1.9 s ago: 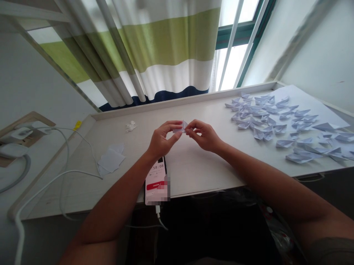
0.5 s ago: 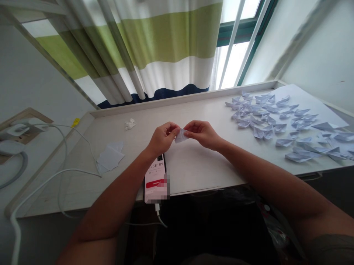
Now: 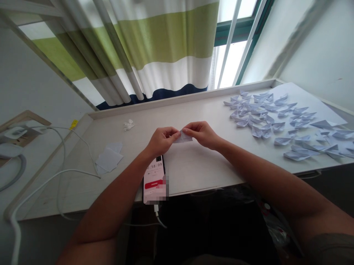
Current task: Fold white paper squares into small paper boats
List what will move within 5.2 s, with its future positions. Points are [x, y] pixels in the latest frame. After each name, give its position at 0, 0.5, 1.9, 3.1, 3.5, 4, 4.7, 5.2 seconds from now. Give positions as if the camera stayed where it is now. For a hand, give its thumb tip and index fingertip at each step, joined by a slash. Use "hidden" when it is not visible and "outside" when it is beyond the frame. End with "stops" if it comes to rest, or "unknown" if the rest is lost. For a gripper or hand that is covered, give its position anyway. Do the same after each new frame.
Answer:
small folded white paper: [183, 137] [183, 140] [179, 140] [181, 129] stops
left hand: [184, 134]/[183, 138] [184, 134]/[183, 137] [183, 136]/[181, 136] [183, 137]/[182, 128] stops
right hand: [181, 130]/[182, 134] [181, 134]/[181, 136] [180, 139]/[182, 140] [182, 135]/[182, 130] [182, 132]/[183, 130] [183, 129]/[185, 130] [181, 130]/[182, 130] [181, 131]/[183, 131]

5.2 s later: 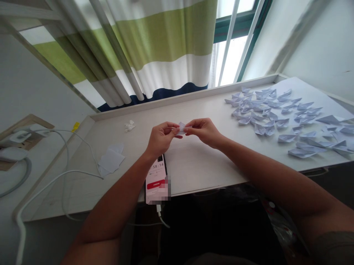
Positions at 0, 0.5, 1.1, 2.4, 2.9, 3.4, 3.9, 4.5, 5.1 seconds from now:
right hand: [181, 130]/[184, 130] [181, 133]/[184, 127] [182, 134]/[181, 131] [181, 129]/[185, 132] [181, 132]/[176, 129] [182, 135]/[178, 133] [183, 128]/[184, 129] [182, 130]/[188, 123] [184, 126]/[187, 127]

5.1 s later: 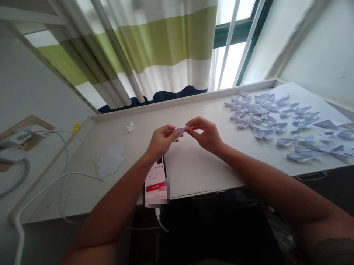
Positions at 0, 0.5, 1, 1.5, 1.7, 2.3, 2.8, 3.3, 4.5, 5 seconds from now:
small folded white paper: [180, 130] [181, 127] [177, 133] [177, 132] [178, 133] [178, 135] [181, 121] [181, 123] [181, 124] [181, 131]
left hand: [184, 131]/[181, 132] [183, 130]/[182, 128] [184, 134]/[182, 130] [185, 132]/[181, 133] [185, 134]/[181, 134] [185, 138]/[178, 131] [177, 126]/[174, 125] [180, 128]/[176, 128] [180, 132]/[178, 125] [185, 135]/[182, 125]
right hand: [184, 129]/[187, 130] [185, 129]/[184, 130] [182, 133]/[185, 132] [183, 128]/[184, 127] [184, 126]/[183, 135] [181, 136]/[183, 141] [187, 122]/[188, 128] [186, 125]/[186, 129] [185, 125]/[187, 128] [180, 135]/[179, 131]

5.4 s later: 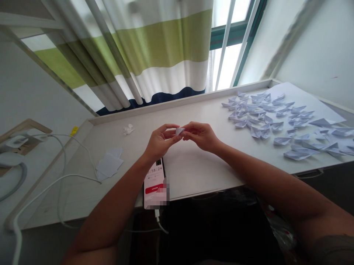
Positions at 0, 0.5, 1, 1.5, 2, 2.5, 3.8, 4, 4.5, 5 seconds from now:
small folded white paper: [179, 131] [179, 134] [176, 130] [183, 136] [183, 141] [177, 133] [178, 133] stops
left hand: [184, 137]/[181, 128] [182, 133]/[181, 128] [183, 135]/[178, 128] [188, 139]/[186, 142] [187, 140]/[188, 142] [180, 132]/[182, 134] [180, 132]/[179, 129] [182, 133]/[180, 129] [182, 134]/[179, 131] [182, 132]/[178, 134]
right hand: [180, 134]/[181, 133] [180, 135]/[178, 134] [181, 133]/[178, 133] [180, 129]/[185, 135] [179, 132]/[184, 139] [180, 139]/[176, 136] [178, 133]/[182, 133] stops

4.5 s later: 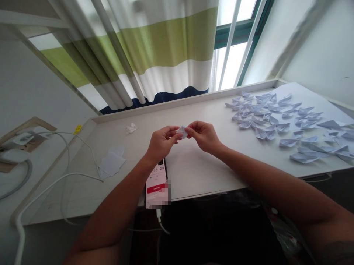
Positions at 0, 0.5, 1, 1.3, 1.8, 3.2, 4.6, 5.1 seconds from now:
left hand: [185, 134]/[182, 130] [185, 132]/[181, 134] [185, 131]/[181, 131] [187, 136]/[184, 129] [186, 137]/[186, 131] [189, 139]/[184, 139] [185, 134]/[185, 130] [185, 130]/[184, 130]
right hand: [182, 129]/[187, 132] [182, 130]/[186, 131] [181, 135]/[181, 133] [182, 136]/[182, 132] [182, 134]/[183, 129] [182, 137]/[184, 140] [180, 136]/[183, 132] [183, 135]/[179, 134]

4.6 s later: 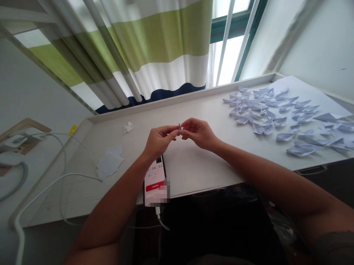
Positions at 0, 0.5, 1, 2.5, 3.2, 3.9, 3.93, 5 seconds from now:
left hand: [182, 131]/[182, 128] [181, 128]/[181, 128] [184, 133]/[180, 129] [183, 132]/[177, 125] [186, 135]/[182, 135] [178, 127]/[176, 128] [177, 127]/[175, 128] [183, 133]/[176, 132]
right hand: [177, 134]/[180, 130] [180, 133]/[176, 132] [177, 132]/[180, 129] [177, 132]/[179, 130] [177, 134]/[179, 135] [182, 124]/[185, 129] [182, 123]/[185, 127] [178, 132]/[185, 130]

